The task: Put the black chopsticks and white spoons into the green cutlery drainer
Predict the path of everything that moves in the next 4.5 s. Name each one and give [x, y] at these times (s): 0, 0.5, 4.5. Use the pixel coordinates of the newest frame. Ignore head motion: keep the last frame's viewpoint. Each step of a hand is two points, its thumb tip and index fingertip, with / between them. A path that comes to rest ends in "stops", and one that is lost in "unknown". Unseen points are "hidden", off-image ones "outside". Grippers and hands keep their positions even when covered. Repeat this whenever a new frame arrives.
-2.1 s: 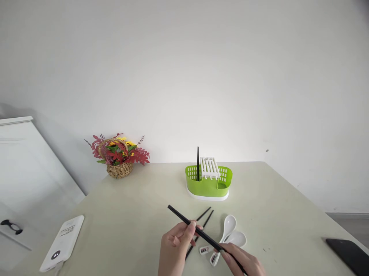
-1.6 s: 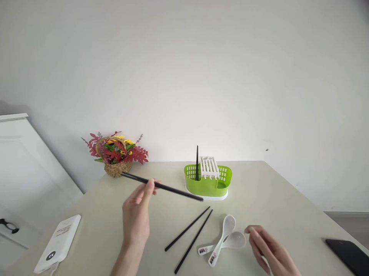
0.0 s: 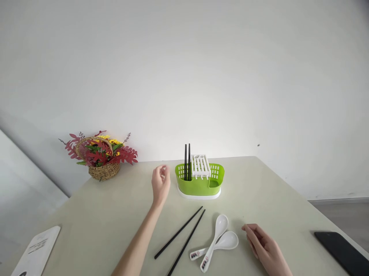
pair of black chopsticks: [183, 237] [188, 230] [180, 163]
left hand: [169, 168]/[170, 167] [186, 237]/[185, 227] [185, 155]/[182, 156]

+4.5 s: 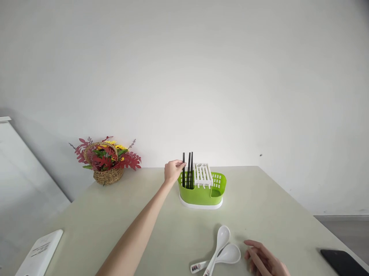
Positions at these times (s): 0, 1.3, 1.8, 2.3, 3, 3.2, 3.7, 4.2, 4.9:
white spoon: [218, 248] [218, 248] [217, 245] [212, 236] [194, 207] [192, 178] hidden hidden [173, 185]
left hand: [189, 162]/[186, 163] [214, 255]/[210, 256] [211, 250]/[209, 258] [205, 244]/[205, 251] [177, 226]/[179, 225] [163, 215]/[164, 218] [163, 217]/[164, 222] stops

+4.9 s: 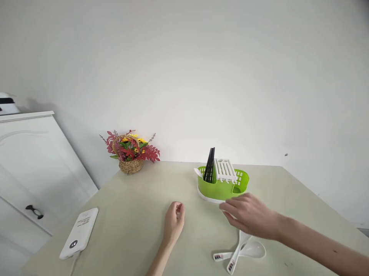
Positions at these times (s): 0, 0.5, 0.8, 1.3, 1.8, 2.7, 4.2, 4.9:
white spoon: [238, 250] [240, 241] [234, 226] [213, 168] [216, 165] [200, 168] stops
white spoon: [242, 253] [242, 253] [242, 253] [242, 253] [242, 253] [242, 253] [218, 173] [206, 176]
right hand: [227, 209]/[228, 216] [245, 220]/[248, 227] [236, 201]/[243, 211] [223, 159]/[226, 165] [209, 171]/[209, 176] [208, 182]/[205, 178] [234, 169]/[231, 169] [219, 174]/[213, 178]

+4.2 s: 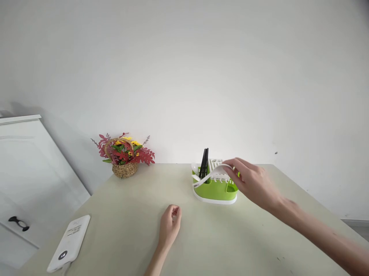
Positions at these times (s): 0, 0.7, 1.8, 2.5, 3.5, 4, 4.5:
white spoon: [212, 173] [201, 177] [258, 172] stops
green cutlery drainer: [216, 186] [216, 186] [217, 185] [234, 183] [261, 176] stops
left hand: [181, 209]/[180, 215] [181, 209]/[181, 216] [182, 208]/[181, 216] [182, 208]/[181, 215] [181, 208]/[181, 215] [182, 211]/[181, 217] [188, 219]/[187, 226]
right hand: [226, 169]/[223, 169] [213, 174]/[208, 178] [214, 185]/[211, 168] [236, 179]/[233, 165] [261, 180]/[258, 163] [232, 215]/[228, 204] [235, 214]/[228, 208]

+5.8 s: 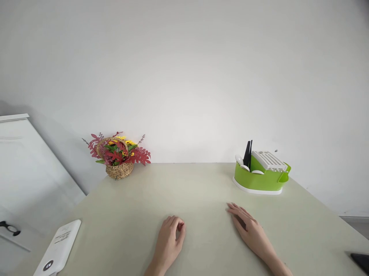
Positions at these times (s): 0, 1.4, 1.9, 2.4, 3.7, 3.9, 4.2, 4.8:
bundle of black chopsticks: [248, 155] [248, 155] [248, 155] [248, 155] [248, 155] [248, 155] [198, 179] [185, 163]
green cutlery drainer: [261, 176] [261, 176] [261, 176] [261, 177] [216, 204] stops
left hand: [185, 225]/[184, 233] [185, 225]/[184, 233] [184, 225]/[184, 233] [184, 225]/[184, 233] [174, 204]/[175, 208] [184, 180]/[181, 177] [207, 159]/[198, 157] [166, 143]/[174, 150]
right hand: [234, 218]/[227, 212] [235, 218]/[228, 212] [238, 216]/[231, 208] [267, 186]/[278, 177] [232, 235]/[232, 208] [244, 236]/[243, 210] [251, 232]/[251, 212] [250, 233]/[246, 217]

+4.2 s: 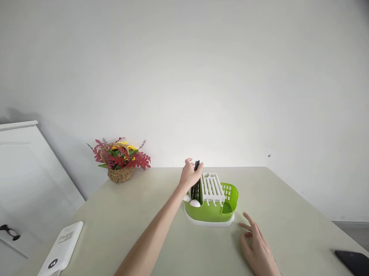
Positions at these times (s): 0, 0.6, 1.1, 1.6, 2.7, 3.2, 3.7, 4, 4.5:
bundle of black chopsticks: [196, 182] [183, 167] [135, 222] [135, 228] [138, 221] stops
white spoon: [187, 198] [187, 198] [187, 198] [187, 198] hidden [188, 193] [189, 190] [190, 193] [178, 176]
white spoon: [195, 203] [195, 203] [195, 203] [195, 203] [192, 203] [189, 194] [189, 190] [192, 194] [181, 169]
left hand: [203, 164]/[196, 161] [166, 149]/[173, 155] [151, 179]/[149, 186] [149, 196]/[149, 198] [197, 206]/[198, 204] [194, 194]/[196, 188] [194, 186]/[193, 192] [189, 172]/[190, 183] [164, 155]/[172, 160]
right hand: [244, 233]/[244, 214] [244, 234]/[240, 219] [242, 238]/[237, 223] [243, 237]/[236, 225] [242, 237]/[235, 228] [242, 236]/[235, 228] [241, 237]/[236, 232] stops

